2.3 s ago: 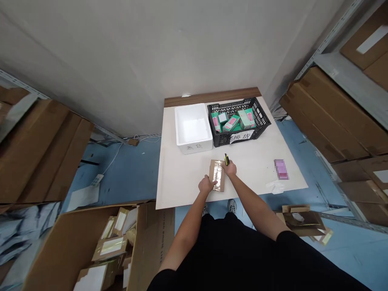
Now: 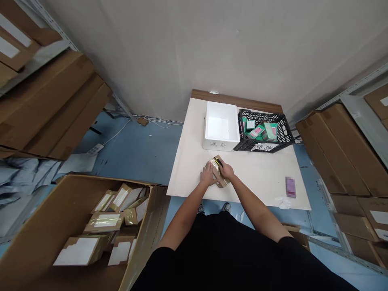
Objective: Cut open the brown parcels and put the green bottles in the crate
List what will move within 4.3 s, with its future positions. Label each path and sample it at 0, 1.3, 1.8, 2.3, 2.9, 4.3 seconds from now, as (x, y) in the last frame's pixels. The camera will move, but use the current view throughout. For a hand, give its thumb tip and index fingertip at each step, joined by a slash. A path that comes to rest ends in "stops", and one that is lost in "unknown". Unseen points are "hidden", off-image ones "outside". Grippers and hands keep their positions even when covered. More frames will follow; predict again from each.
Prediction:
small brown cardboard parcel: (217, 171) (217, 171) (218, 170) (220, 170) (231, 170) (229, 168)
yellow and black utility knife: (219, 164) (219, 167) (225, 173) (233, 185) (247, 170) (248, 184)
left hand: (220, 181)/(213, 164) (218, 182)/(213, 164) (219, 182)/(212, 163) (218, 180)/(211, 163) (232, 184)/(224, 172) (229, 176)/(230, 168)
right hand: (219, 166)/(218, 159) (219, 169)/(217, 162) (225, 181)/(223, 172) (236, 192)/(233, 187) (239, 174)/(247, 168) (248, 182)/(246, 177)

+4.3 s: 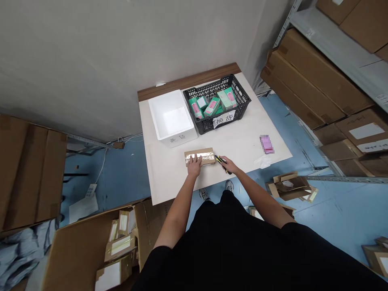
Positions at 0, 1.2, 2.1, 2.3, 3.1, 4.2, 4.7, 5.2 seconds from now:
small brown cardboard parcel: (199, 157) (201, 159) (195, 159) (195, 159) (194, 159) (196, 164) stops
yellow and black utility knife: (222, 163) (214, 152) (216, 160) (215, 160) (232, 155) stops
left hand: (202, 164)/(201, 156) (199, 166)/(204, 156) (204, 165)/(195, 157) (204, 166)/(196, 157) (203, 165)/(194, 157) (192, 165)/(186, 166) (192, 170)/(191, 167) unknown
right hand: (220, 162)/(219, 157) (208, 156)/(217, 146) (213, 159)/(214, 154) (212, 159)/(212, 154) (236, 154)/(236, 152) (199, 158)/(207, 150) (199, 158)/(204, 152) (194, 164)/(203, 153)

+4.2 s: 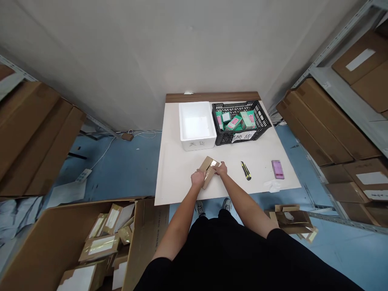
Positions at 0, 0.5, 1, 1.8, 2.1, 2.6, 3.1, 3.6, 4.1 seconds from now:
right hand: (212, 166)/(219, 160) (212, 167)/(217, 162) (206, 171)/(215, 163) (215, 174)/(218, 173) (216, 174)/(222, 169) (213, 176)/(209, 170) (212, 166)/(210, 158) (209, 173)/(207, 165) (205, 183)/(199, 179)

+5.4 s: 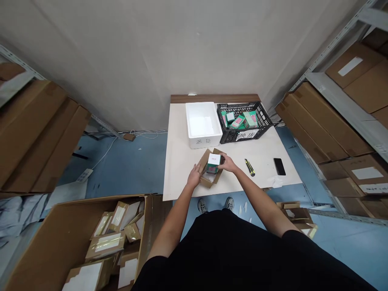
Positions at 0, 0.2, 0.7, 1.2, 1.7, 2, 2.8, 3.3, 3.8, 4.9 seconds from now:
green product box with white top: (213, 164) (215, 160) (232, 157) (237, 161) (234, 159) (236, 160) (236, 159) (234, 159) (233, 162) (267, 165)
pale cream-green bottle: hidden hidden hidden hidden hidden hidden hidden hidden (238, 158) (254, 139)
left hand: (199, 181)/(202, 178) (201, 182)/(202, 176) (199, 180)/(199, 173) (235, 165)/(236, 156) (232, 160)/(227, 154) (236, 163)/(232, 154) (235, 157)/(234, 154) (233, 164)/(231, 153) (233, 167)/(229, 156) (263, 133)/(237, 118)
right hand: (217, 167)/(217, 157) (220, 161)/(223, 153) (234, 160)/(234, 152) (237, 166)/(233, 157) (233, 167)/(234, 159) (237, 167)/(235, 159) (236, 159)/(238, 150) (237, 161)/(235, 158) (236, 157)/(238, 152) (259, 154)/(255, 129)

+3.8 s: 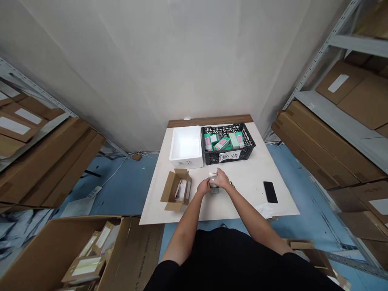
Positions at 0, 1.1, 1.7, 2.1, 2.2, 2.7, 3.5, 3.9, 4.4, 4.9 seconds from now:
green product box with white top: (214, 186) (222, 195) (222, 195) (222, 195) (222, 195) (217, 188) (214, 185) stops
pale cream-green bottle: (213, 182) (213, 165) (215, 167) (216, 168) (216, 168) (214, 170) (214, 184) hidden hidden hidden
left hand: (212, 191)/(211, 179) (216, 160)/(198, 144) (218, 161)/(197, 144) (218, 162)/(199, 144) (217, 161)/(200, 143) (214, 165)/(208, 156) (216, 190)/(213, 180) (211, 182)/(208, 178) (213, 189)/(212, 183) (212, 185)/(213, 182)
right hand: (211, 181)/(214, 175) (213, 182)/(218, 155) (215, 185)/(221, 156) (215, 183)/(222, 157) (215, 183)/(222, 157) (219, 181)/(220, 172) (219, 182)/(219, 188) (215, 186)/(214, 183) (218, 187)/(218, 182) (218, 185)/(216, 182)

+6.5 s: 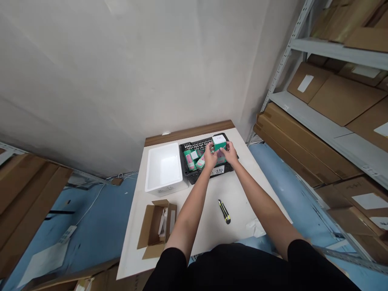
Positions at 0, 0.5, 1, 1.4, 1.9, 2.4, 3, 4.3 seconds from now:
small brown cardboard parcel: (158, 228) (158, 228) (158, 228) (161, 228) (172, 225) (230, 221) outside hidden
left hand: (217, 150)/(211, 141) (207, 153)/(204, 145) (164, 188)/(162, 179) (161, 247)/(162, 228) (176, 247)/(173, 245) (227, 244)/(227, 242) outside (236, 207)/(237, 196)
right hand: (220, 149)/(222, 142) (219, 146)/(221, 138) (170, 187)/(168, 176) (164, 237)/(163, 226) (182, 244)/(183, 239) (237, 245)/(235, 243) outside (268, 210)/(274, 202)

